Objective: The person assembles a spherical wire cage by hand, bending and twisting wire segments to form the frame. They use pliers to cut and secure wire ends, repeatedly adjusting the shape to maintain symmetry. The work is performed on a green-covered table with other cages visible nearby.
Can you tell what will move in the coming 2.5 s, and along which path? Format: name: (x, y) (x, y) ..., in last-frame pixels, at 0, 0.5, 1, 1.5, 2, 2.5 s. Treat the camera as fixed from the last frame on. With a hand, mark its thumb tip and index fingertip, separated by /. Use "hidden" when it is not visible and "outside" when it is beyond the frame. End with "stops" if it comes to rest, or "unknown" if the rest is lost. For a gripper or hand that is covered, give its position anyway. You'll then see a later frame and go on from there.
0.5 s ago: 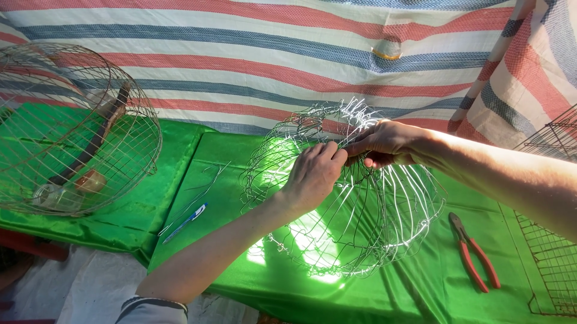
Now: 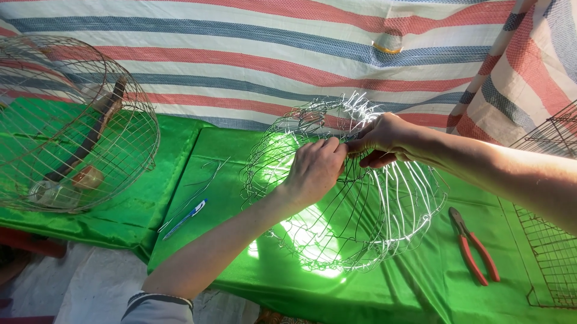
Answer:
unfinished silver wire cage: (343, 185) (344, 186) (344, 185) (347, 188) (343, 179) (341, 171)
left hand: (339, 157)/(338, 161) (341, 157)/(340, 160) (341, 156)/(338, 163) (344, 161)/(339, 163) (333, 152)/(335, 145) (325, 141)/(312, 108)
right hand: (344, 151)/(355, 143) (347, 151)/(354, 146) (352, 144)/(356, 144) (354, 147)/(357, 147) (352, 134)/(358, 129) (374, 121)/(374, 107)

